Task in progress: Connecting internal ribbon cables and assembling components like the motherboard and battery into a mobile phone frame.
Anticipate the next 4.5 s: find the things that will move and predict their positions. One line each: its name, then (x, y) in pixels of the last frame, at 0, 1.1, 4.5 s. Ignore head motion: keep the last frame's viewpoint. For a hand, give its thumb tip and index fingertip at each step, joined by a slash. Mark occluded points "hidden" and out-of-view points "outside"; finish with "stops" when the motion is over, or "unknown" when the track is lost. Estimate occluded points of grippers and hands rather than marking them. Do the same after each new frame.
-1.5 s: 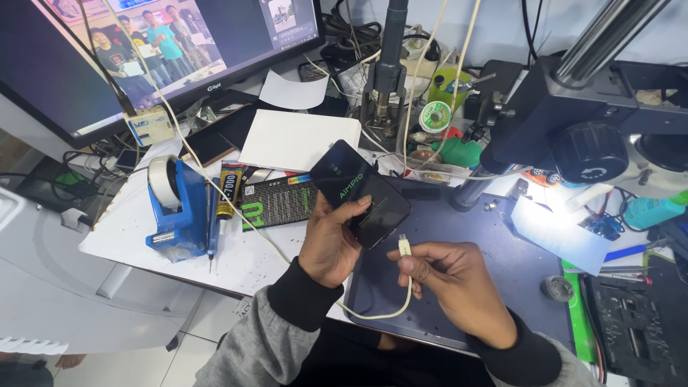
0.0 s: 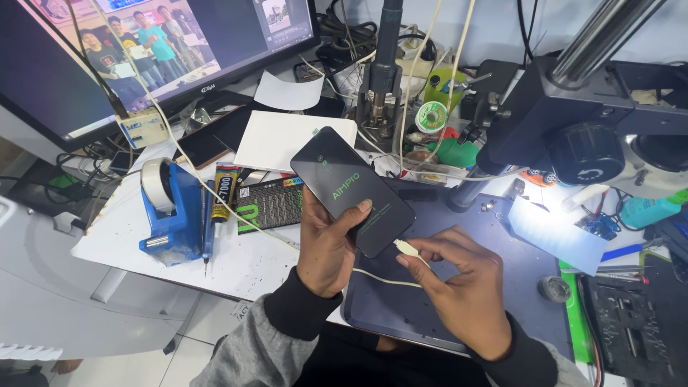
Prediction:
phone frame with motherboard: (353, 191) (354, 187) (417, 215)
phone display panel with ribbon cable: (353, 191) (354, 187) (417, 215)
white charging cable: (269, 234) (246, 239) (223, 246)
left hand: (366, 205)/(336, 169) (376, 206)/(320, 158) (375, 275)/(409, 177)
right hand: (402, 258)/(407, 246) (407, 249)/(413, 252) (475, 182)/(455, 172)

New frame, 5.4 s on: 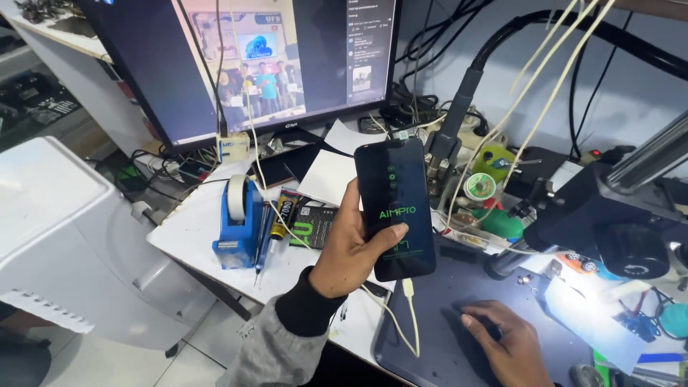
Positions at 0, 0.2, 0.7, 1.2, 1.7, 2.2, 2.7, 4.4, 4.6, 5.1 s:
phone frame with motherboard: (396, 210) (397, 213) (408, 219) (420, 231) (423, 233) (426, 236) (408, 222) hidden hidden hidden
phone display panel with ribbon cable: (396, 210) (397, 213) (408, 219) (420, 231) (423, 233) (426, 236) (408, 222) hidden hidden hidden
white charging cable: (306, 243) (303, 244) (316, 250) (315, 255) (319, 254) (315, 256) (315, 244) stops
left hand: (402, 226)/(387, 170) (404, 230)/(384, 166) (413, 233)/(395, 177) (426, 243)/(409, 190) (433, 248)/(409, 194) (438, 252)/(412, 202) (419, 238)/(389, 186) unknown
right hand: (463, 319)/(459, 314) (462, 320)/(458, 314) (459, 327)/(458, 314) (462, 325)/(459, 315) (433, 313)/(445, 306) (445, 309)/(453, 310) outside unknown

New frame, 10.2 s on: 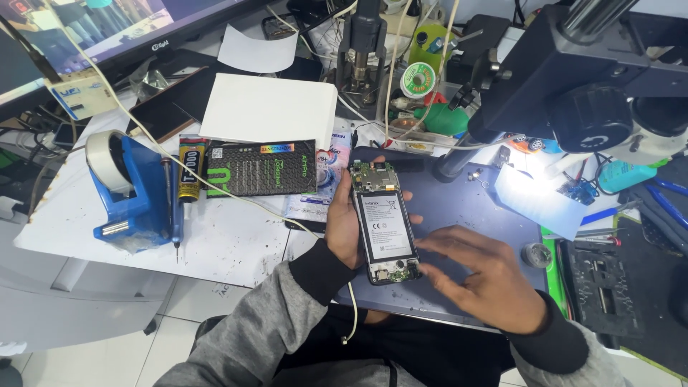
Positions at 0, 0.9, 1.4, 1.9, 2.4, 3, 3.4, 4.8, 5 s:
phone frame with motherboard: (385, 223) (383, 216) (380, 216) (411, 256) (404, 262) (399, 245) (406, 252) (400, 215) (402, 214)
white-labelled phone battery: (386, 227) (390, 220) (388, 221) (429, 265) (428, 274) (475, 234) (483, 238) stops
left hand: (344, 171)/(383, 158) (331, 183)/(381, 175) (329, 181)/(365, 160) (389, 195)/(430, 185) (390, 196)/(434, 190) (370, 186)/(416, 174) (386, 190)/(430, 180) (340, 189)/(350, 166) (337, 194)/(332, 178)
right hand: (419, 271)/(413, 246) (404, 277)/(420, 228) (392, 280)/(418, 242) (403, 272)/(417, 228) (407, 276)/(439, 244) (467, 221)/(473, 206) (439, 233)/(439, 214) (401, 261)/(431, 204) (405, 260)/(434, 204)

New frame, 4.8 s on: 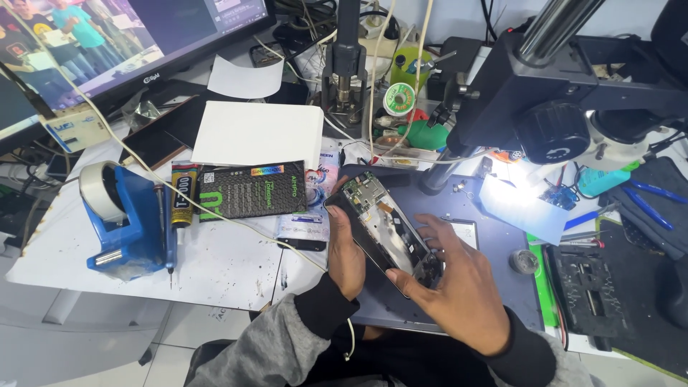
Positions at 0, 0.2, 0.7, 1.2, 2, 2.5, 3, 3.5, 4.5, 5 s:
phone frame with motherboard: (387, 228) (390, 227) (407, 212) (399, 213) (391, 209) (385, 217) (408, 195) (357, 208) (331, 187) (331, 187)
phone display panel with ribbon cable: (357, 231) (360, 230) (370, 240) (363, 234) (350, 223) (356, 238) (344, 230) (294, 196) (425, 186) (427, 191)
red protective film: hidden hidden (380, 279) (371, 271) (359, 258) (369, 257) (340, 271) (322, 238) (404, 235) (404, 242)
left hand: (328, 206)/(337, 183) (327, 211)/(322, 195) (348, 183)/(383, 181) (343, 177)/(372, 166) (316, 169)/(341, 153) (336, 184)/(340, 158) (339, 177)/(363, 193) (247, 149)/(279, 117) (394, 198)/(407, 188) (398, 209)/(412, 197)
right hand: (390, 273)/(416, 216) (393, 272)/(419, 216) (408, 262)/(435, 205) (408, 257)/(426, 205) (398, 257)/(419, 197) (392, 271)/(425, 198) (412, 238)/(438, 184) (363, 244)/(364, 194) (434, 229)/(426, 225) (440, 228)/(439, 230)

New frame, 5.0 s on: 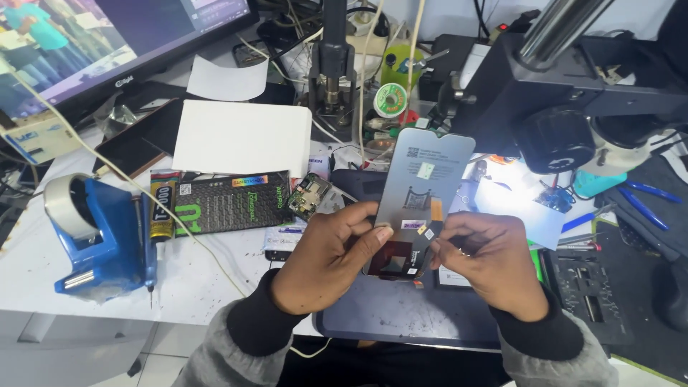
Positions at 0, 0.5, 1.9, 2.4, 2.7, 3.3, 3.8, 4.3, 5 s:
phone display panel with ribbon cable: (419, 204) (410, 193) (306, 142) (339, 195) (359, 226) (399, 289) (393, 289) (399, 293) (394, 289)
red protective film: (396, 259) (400, 250) hidden hidden hidden hidden (481, 197) stops
left hand: (388, 226)/(403, 211) (383, 223)/(376, 189) (349, 192)/(352, 213) unknown
right hand: (433, 242)/(433, 244) (430, 232)/(432, 221) unknown

